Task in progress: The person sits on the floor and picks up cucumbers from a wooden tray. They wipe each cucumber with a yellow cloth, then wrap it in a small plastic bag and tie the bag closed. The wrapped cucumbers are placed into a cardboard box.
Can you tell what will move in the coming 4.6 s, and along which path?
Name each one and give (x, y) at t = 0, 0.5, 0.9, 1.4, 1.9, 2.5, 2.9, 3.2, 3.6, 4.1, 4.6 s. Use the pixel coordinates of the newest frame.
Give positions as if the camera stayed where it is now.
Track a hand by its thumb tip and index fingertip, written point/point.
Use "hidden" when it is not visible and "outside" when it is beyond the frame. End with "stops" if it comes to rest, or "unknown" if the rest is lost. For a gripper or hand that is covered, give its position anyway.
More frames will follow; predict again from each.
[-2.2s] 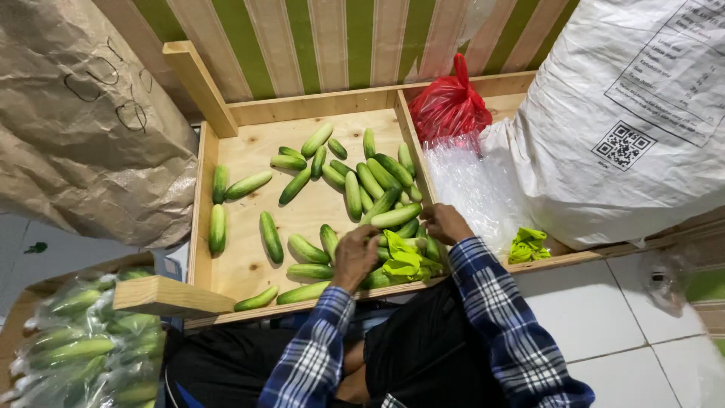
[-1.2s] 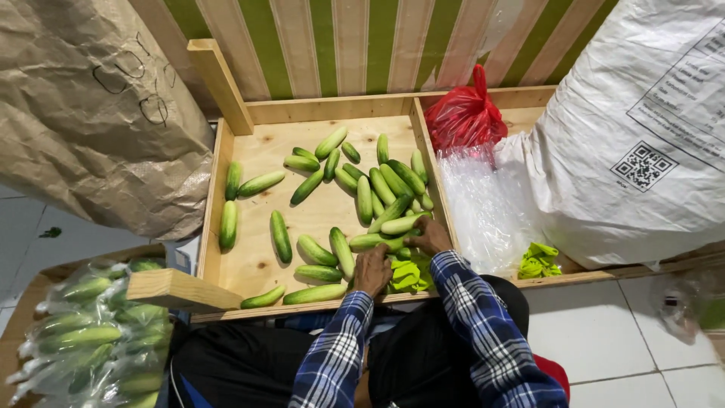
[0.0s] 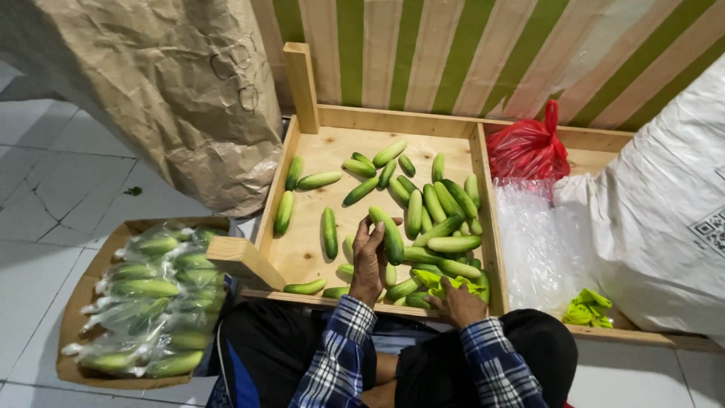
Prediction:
large green cucumber: (387, 233) (374, 236) (383, 236) (400, 271) (389, 239) (376, 244) (385, 263) (369, 243) (390, 263) (382, 236) (392, 263)
yellow cloth: (449, 286) (454, 255) (387, 275) (376, 228) (376, 265) (362, 286) (377, 217) (359, 292) (380, 212) (367, 280) (382, 214)
left hand: (383, 221)/(382, 211) (363, 223)/(362, 198) (370, 230)/(368, 210) (390, 242)/(401, 227) (374, 239)/(381, 212) (360, 223)/(389, 222) (373, 234)/(378, 233) (350, 221)/(367, 213) (377, 228)/(393, 222) (378, 236)/(387, 226) (380, 228)/(387, 216)
right hand: (427, 295)/(443, 279) (459, 265)/(462, 256) (403, 308)/(388, 293) (399, 226)/(385, 213) (398, 292)/(381, 266) (387, 319)/(363, 297) (400, 238)/(384, 214) (387, 321)/(361, 304) (403, 234)/(377, 211) (384, 302)/(363, 288) (407, 236)/(398, 208)

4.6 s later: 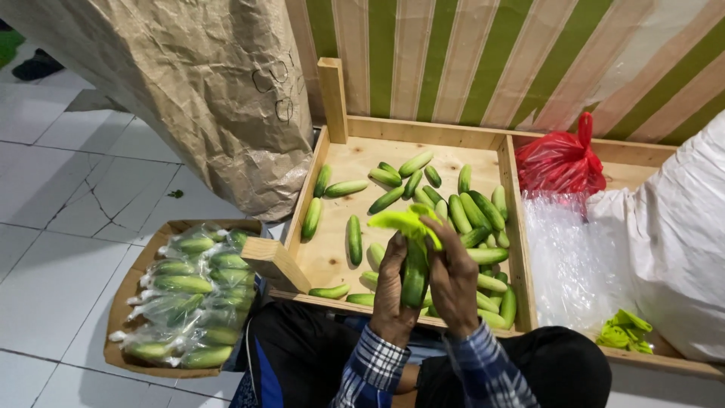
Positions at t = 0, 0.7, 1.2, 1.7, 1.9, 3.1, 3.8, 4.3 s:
large green cucumber: (415, 271) (411, 268) (406, 247) (416, 265) (411, 259) (408, 248) (428, 271) (407, 255)
yellow cloth: (407, 222) (402, 230) (396, 282) (408, 221) (421, 242) (402, 285) (441, 222) (458, 324)
left hand: (404, 236)/(411, 225) (402, 240)/(419, 240) (396, 235)/(406, 221) (402, 236)/(417, 225) (397, 233)/(404, 220) (389, 231)/(419, 232) (424, 245)/(443, 249) (400, 234)/(420, 234)
right hand: (430, 245)/(422, 217) (420, 240)/(409, 218) (412, 312)/(397, 296) (428, 225)/(417, 207) (441, 267)/(434, 242) (430, 311)/(413, 293) (459, 240)/(449, 213) (470, 301)/(454, 293)

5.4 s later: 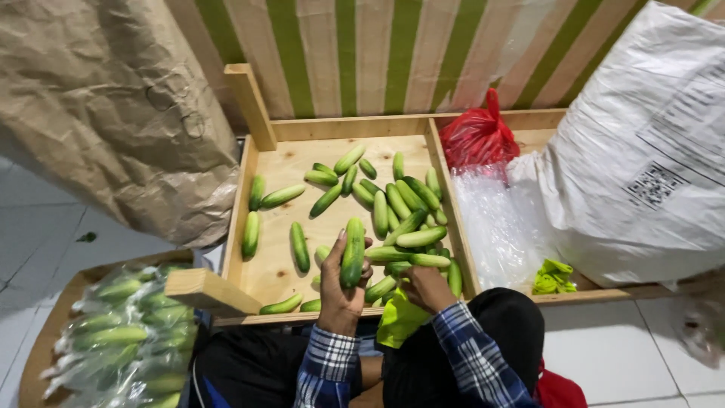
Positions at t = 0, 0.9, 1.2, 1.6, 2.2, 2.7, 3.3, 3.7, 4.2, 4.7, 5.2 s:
large green cucumber: (352, 252) (357, 248) (362, 249) (352, 244) (341, 249) (343, 246) (342, 226) (333, 227) (339, 230) (369, 219) (365, 218)
small clear plastic bag: hidden hidden hidden hidden (490, 213) (478, 188) (368, 214) (342, 208) (336, 209) (335, 220) (334, 236)
left hand: (343, 231)/(362, 229) (349, 227)/(364, 230) (354, 228)/(370, 230) (340, 228)/(344, 228) (334, 235)/(340, 237) (332, 232)/(343, 231) (332, 210)/(341, 214) (333, 212)/(331, 205) (318, 217)/(331, 208) (325, 235)/(285, 214) (343, 242)/(341, 228)
right hand: (401, 287)/(401, 278) (483, 249)/(504, 236) (505, 233)/(502, 232) (499, 248)/(499, 246) (503, 241)/(502, 239) (482, 210)/(479, 209) (392, 232)/(388, 236) (366, 235)/(356, 225) (340, 247)/(340, 228) (358, 232)/(357, 223) (341, 226)/(359, 226)

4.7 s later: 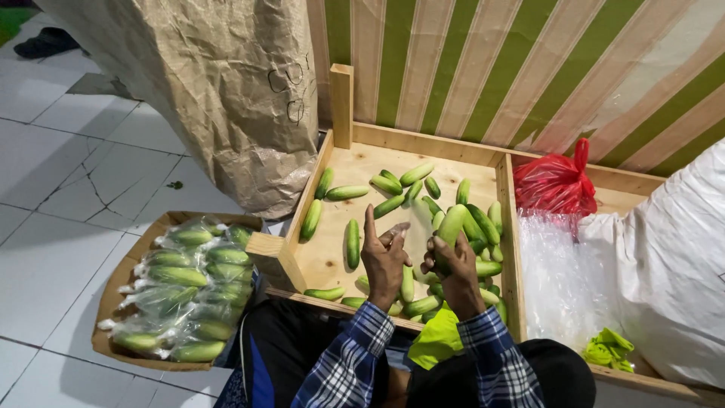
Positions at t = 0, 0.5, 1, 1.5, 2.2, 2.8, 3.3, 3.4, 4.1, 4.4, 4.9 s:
large green cucumber: (449, 232) (446, 230) (450, 227) (447, 220) (442, 227) (442, 230) (443, 242) (441, 243) (430, 242) (431, 245) (421, 261)
small clear plastic bag: (416, 224) (410, 239) (413, 249) (417, 251) (409, 242) (410, 243) (410, 241) (410, 242) (421, 248) (422, 250) (420, 256)
left hand: (402, 236)/(370, 207) (416, 248)/(419, 234) (410, 246)/(414, 243) (416, 246)/(412, 243) (398, 232)/(400, 236) (397, 230)/(398, 228) (404, 227)/(405, 225) (407, 228)/(408, 225) (423, 230)/(425, 228) stops
right hand: (436, 241)/(435, 233) (423, 231)/(437, 237) (422, 233)/(440, 235) (425, 236)/(440, 228) (429, 250)/(441, 241) (420, 250)/(439, 238) (448, 264)/(444, 232) (448, 266)/(441, 236) (430, 260)/(430, 234) (428, 260)/(427, 236) (436, 252)/(427, 246)

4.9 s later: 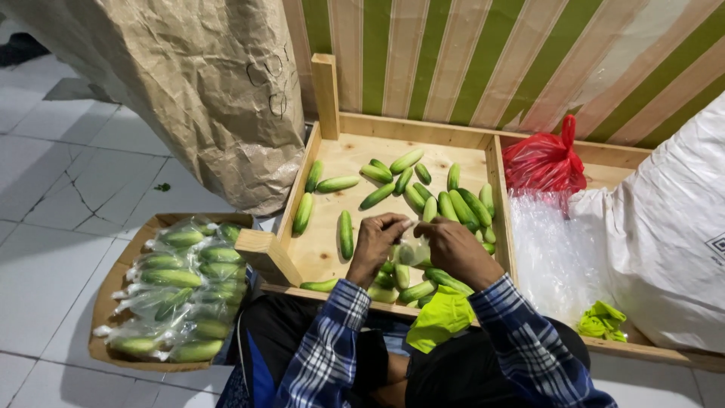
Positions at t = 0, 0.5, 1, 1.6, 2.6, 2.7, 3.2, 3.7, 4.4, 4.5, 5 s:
large green cucumber: (412, 252) (396, 248) (403, 261) hidden (399, 282) (399, 287) (398, 285) (404, 291) (405, 296) (407, 294) (411, 292)
small clear plastic bag: (411, 246) (399, 241) (407, 241) (416, 249) (408, 257) (406, 260) (402, 255) (407, 260) (410, 278) stops
left hand: (412, 222)/(414, 221) (399, 212)/(401, 210) (431, 257)/(427, 229) (434, 261)/(431, 253) (432, 266)/(427, 268) (430, 264)/(424, 265) (426, 265)/(419, 264) (425, 254)/(419, 270) (405, 250)/(437, 254) (412, 256)/(438, 251) (419, 238)/(414, 257)
right hand: (427, 242)/(418, 236) (418, 241)/(420, 244) (428, 238)/(423, 238) (430, 236)/(420, 210) (419, 234)/(410, 224) (420, 223)/(411, 214) (430, 243)/(417, 214) (414, 249)/(399, 218) (416, 252)/(415, 247) (419, 249)/(419, 244) (422, 248)/(412, 230)

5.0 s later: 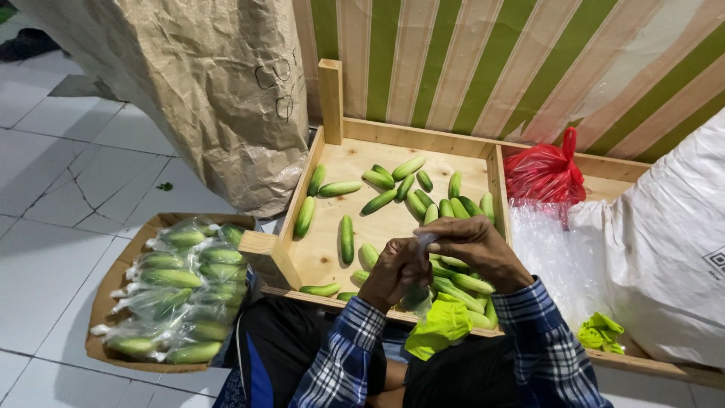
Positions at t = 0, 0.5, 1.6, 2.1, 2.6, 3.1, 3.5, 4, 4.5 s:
large green cucumber: (413, 296) (415, 303) (413, 293) (409, 281) (420, 257) hidden hidden hidden hidden
small clear plastic bag: (418, 282) (418, 292) (415, 284) (414, 270) (423, 245) (416, 243) (407, 251) (415, 246) (414, 244)
left hand: (422, 242)/(416, 261) (431, 253)/(436, 266) (426, 241)/(431, 255) (424, 234)/(431, 248) (401, 223)/(422, 245) (413, 225)/(417, 239) (413, 247)/(406, 252) (409, 245)/(406, 244) (410, 234)/(414, 228)
right hand: (425, 252)/(416, 233) (429, 254)/(423, 244) (430, 241)/(425, 234) (422, 236)/(421, 230) (421, 226)/(424, 218) (419, 249)/(420, 239) (418, 257)/(417, 253) (416, 256)/(412, 249) (419, 239)/(416, 235)

